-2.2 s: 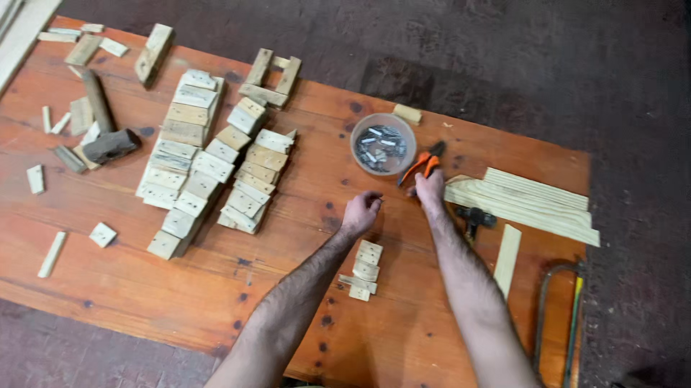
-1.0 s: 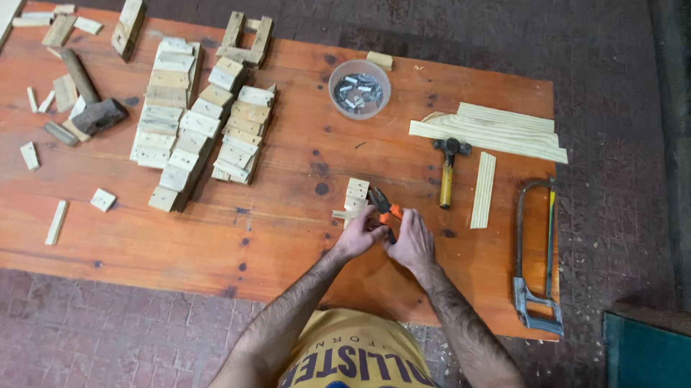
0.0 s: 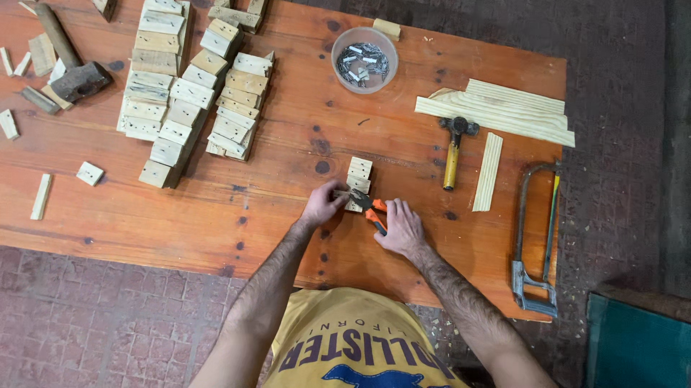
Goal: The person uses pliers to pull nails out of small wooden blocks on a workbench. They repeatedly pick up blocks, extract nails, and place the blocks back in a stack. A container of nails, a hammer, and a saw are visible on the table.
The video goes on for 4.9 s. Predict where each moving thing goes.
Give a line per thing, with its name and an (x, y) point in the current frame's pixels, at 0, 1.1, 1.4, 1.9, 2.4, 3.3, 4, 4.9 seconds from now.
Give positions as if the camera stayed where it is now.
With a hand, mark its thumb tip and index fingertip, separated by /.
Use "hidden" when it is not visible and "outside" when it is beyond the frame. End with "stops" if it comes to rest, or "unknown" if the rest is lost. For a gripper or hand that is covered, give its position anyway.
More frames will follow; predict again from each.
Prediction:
orange-handled pliers: (374, 209) (369, 203) (372, 203) (372, 204) (370, 203) (331, 218) (348, 205) (377, 182)
thin wooden strip: (345, 194) (347, 199) (345, 194) (347, 195) (348, 200) (321, 220) (330, 205) (330, 210)
left hand: (350, 198)/(348, 189) (346, 198)/(343, 197) (345, 197)/(344, 194) (353, 203)/(345, 189) (348, 202)/(344, 200) (327, 224)/(318, 215) (331, 211)/(315, 206) (336, 179)/(336, 174)
right hand: (380, 235)/(387, 205) (383, 230)/(387, 206) (384, 230)/(387, 204) (383, 230)/(386, 206) (382, 228)/(382, 201) (333, 246)/(346, 224) (346, 229)/(355, 220) (373, 208)/(382, 191)

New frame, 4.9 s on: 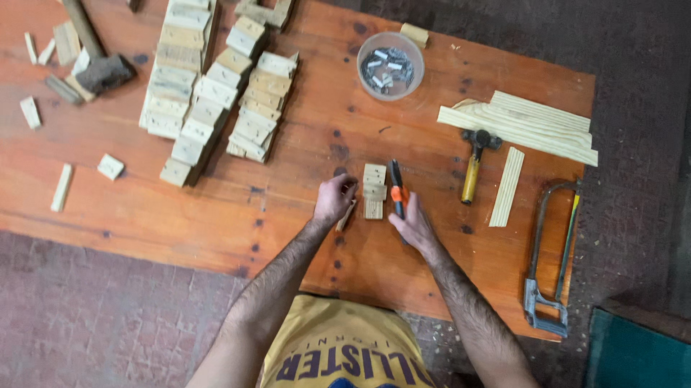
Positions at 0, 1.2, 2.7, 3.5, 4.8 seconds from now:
orange-handled pliers: (397, 193) (409, 193) (382, 201) (388, 194) (404, 201)
left hand: (355, 187)/(356, 182) (366, 145)/(367, 143) (370, 204)/(379, 164) (371, 202)/(380, 166) (354, 182)/(353, 177)
right hand: (392, 219)/(401, 201) (396, 213)/(415, 201) (381, 229)/(396, 208) (387, 219)/(403, 203) (394, 224)/(410, 206)

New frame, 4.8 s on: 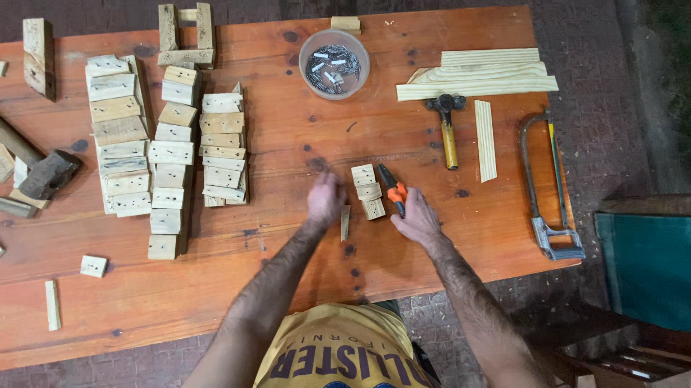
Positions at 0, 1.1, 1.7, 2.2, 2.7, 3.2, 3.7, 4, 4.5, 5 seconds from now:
oblong wooden block with nail holes: (370, 200) (371, 198) (375, 191) (377, 193) (377, 194) (377, 194) (377, 193) (377, 193) (378, 186) (378, 185)
small pale wooden square with holes: (363, 175) (373, 173) (378, 176) (380, 178) (380, 179) (378, 178) (377, 177) (375, 178) (375, 176) (375, 172)
left hand: (341, 190)/(339, 186) (371, 188)/(363, 164) (374, 209)/(375, 175) (372, 212)/(375, 176) (372, 212)/(376, 179) (372, 212)/(377, 180) (372, 211)/(375, 179) (372, 208)/(377, 182) (371, 197)/(376, 180) (370, 199)/(374, 179)
right hand: (395, 218)/(404, 195) (391, 201)/(407, 195) (405, 204)/(410, 198) (396, 205)/(406, 201) (386, 208)/(405, 199) (386, 206)/(401, 207) (388, 202)/(403, 205) (387, 200)/(402, 204) (384, 191)/(402, 198) (384, 197)/(405, 198)

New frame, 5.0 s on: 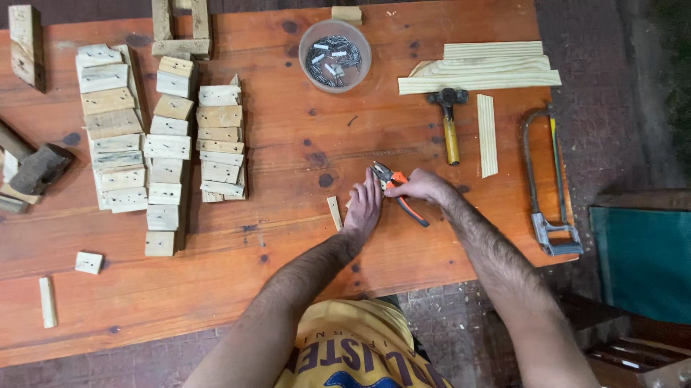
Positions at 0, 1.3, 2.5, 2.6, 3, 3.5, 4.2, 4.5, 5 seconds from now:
orange-handled pliers: (394, 181) (412, 175) (413, 176) (413, 176) (409, 172) (409, 172) (410, 157) (414, 163) (414, 163)
oblong wooden block with nail holes: (380, 183) (370, 193) stops
small pale wooden square with holes: (377, 170) (384, 178) (384, 178) (384, 178) (384, 178) (384, 178) (384, 178) (386, 177) (359, 180)
small weathered wooden piece: hidden (375, 192) (375, 192) (375, 192) (375, 192) (375, 192) (375, 192) (377, 191) (335, 188)
left hand: (372, 198)/(377, 178) (338, 184)/(335, 177) (365, 157)/(362, 155) (364, 156)/(361, 153) (343, 91)/(345, 87) (345, 75)/(346, 60) (373, 173)/(368, 155) (378, 206)/(368, 183) (337, 197)/(330, 188)
right hand: (387, 196)/(407, 197) (405, 183)/(418, 191) (412, 183)/(429, 170) (409, 179)/(424, 160) (406, 176)/(415, 158) (408, 175)/(415, 156) (406, 169)/(400, 160) (390, 182)/(394, 172) (365, 182)/(366, 174)

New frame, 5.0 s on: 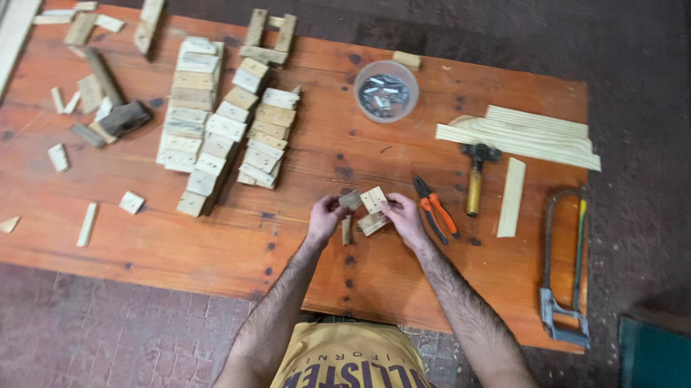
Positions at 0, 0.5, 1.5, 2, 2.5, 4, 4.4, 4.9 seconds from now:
thin wooden strip: (347, 231) (340, 229) (160, 233) (109, 229) (87, 229) (96, 231) stops
small pale wooden square with holes: (374, 199) (306, 208) (171, 236) (119, 232) (97, 231) stops
small pale wooden square with holes: (132, 202) (132, 202) (132, 202) (132, 202) (124, 203) (115, 209) stops
left hand: (349, 208)/(345, 199) (300, 213)/(299, 210) (166, 244)/(158, 232) (110, 238)/(100, 232) (86, 236)/(76, 234) (315, 216)/(318, 212) (329, 201)/(332, 197) (251, 187)/(236, 171)
right hand: (379, 203)/(382, 196) (344, 228)/(335, 210) (162, 239)/(163, 218) (118, 225)/(119, 211) (111, 218)/(101, 197) (316, 222)/(313, 213) (347, 213)/(347, 206) (294, 189)/(296, 181)

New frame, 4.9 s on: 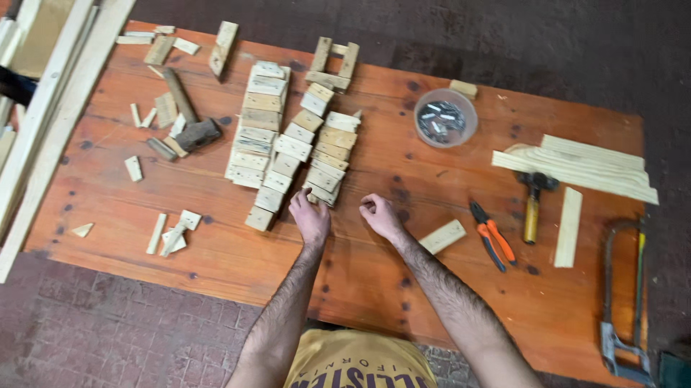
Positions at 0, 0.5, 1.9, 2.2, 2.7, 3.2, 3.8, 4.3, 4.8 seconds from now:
oblong wooden block with nail holes: (442, 237) (442, 237) (442, 237) (442, 237) (442, 237) (442, 237) (442, 237) (423, 199) (356, 160)
short stack of wooden blocks: (333, 158) (332, 158) (393, 202) (398, 208) stops
left hand: (321, 206)/(310, 190) (317, 199)/(304, 181) (377, 237)/(369, 218) (382, 243)/(376, 224) (382, 244)/(378, 227) (381, 240)/(376, 227) (423, 246)/(426, 232) (418, 232)/(409, 205) (352, 185)/(338, 158)
right hand: (361, 208)/(362, 201) (330, 187)/(346, 177) (393, 236)/(407, 223) (395, 246)/(407, 241) (479, 236)/(490, 229) (485, 243)/(503, 226) (436, 234)/(448, 220) (414, 207)/(427, 177) (350, 168)/(369, 143)

